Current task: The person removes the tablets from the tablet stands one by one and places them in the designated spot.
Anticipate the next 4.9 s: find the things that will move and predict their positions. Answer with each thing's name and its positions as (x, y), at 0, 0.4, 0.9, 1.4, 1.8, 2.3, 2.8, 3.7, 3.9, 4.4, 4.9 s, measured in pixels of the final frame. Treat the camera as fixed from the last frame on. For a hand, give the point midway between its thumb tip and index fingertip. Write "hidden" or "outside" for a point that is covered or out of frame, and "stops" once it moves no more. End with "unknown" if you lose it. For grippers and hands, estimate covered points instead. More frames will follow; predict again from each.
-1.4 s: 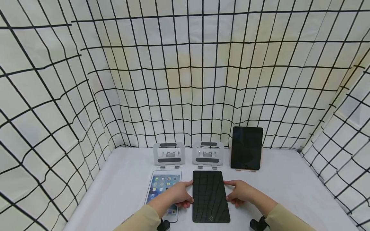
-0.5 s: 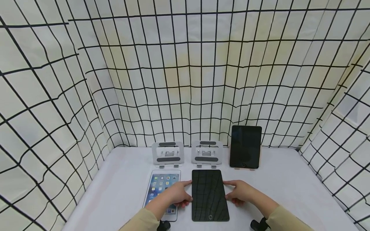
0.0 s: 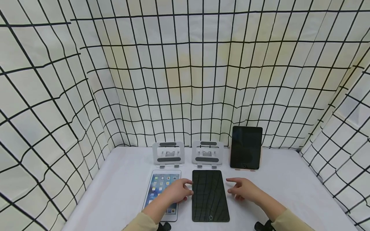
left hand: (187, 188) (188, 184) (192, 177) (197, 171) (199, 167) (203, 164) (207, 161) (218, 155) (220, 153) (225, 150) (227, 148)
right hand: (219, 186) (220, 184) (227, 177) (240, 171) (251, 167) (255, 165) (258, 162) (254, 155) (253, 153) (252, 149) (251, 147)

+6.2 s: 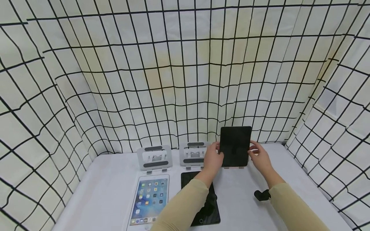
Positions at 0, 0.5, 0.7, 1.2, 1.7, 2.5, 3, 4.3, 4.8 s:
black tablet: (235, 146) (235, 146) (234, 146) (235, 146) (235, 146) (237, 148) (237, 152) (236, 164) (238, 172)
left hand: (214, 147) (213, 145) (212, 144) (212, 142) (212, 142) (214, 143) (215, 146) (211, 158) (214, 166)
right hand: (241, 145) (242, 144) (242, 144) (242, 144) (243, 144) (245, 145) (246, 148) (244, 160) (246, 166)

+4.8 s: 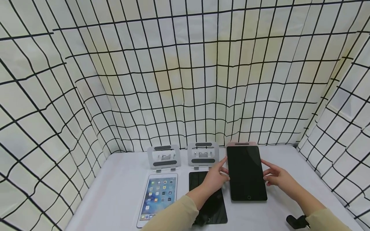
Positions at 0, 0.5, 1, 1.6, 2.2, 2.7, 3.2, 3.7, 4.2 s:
black tablet: (246, 173) (247, 180) (252, 187) (256, 193) (257, 196) stops
left hand: (221, 166) (221, 173) (225, 179) (228, 187) (230, 191) stops
right hand: (254, 167) (255, 173) (259, 180) (263, 186) (264, 189) stops

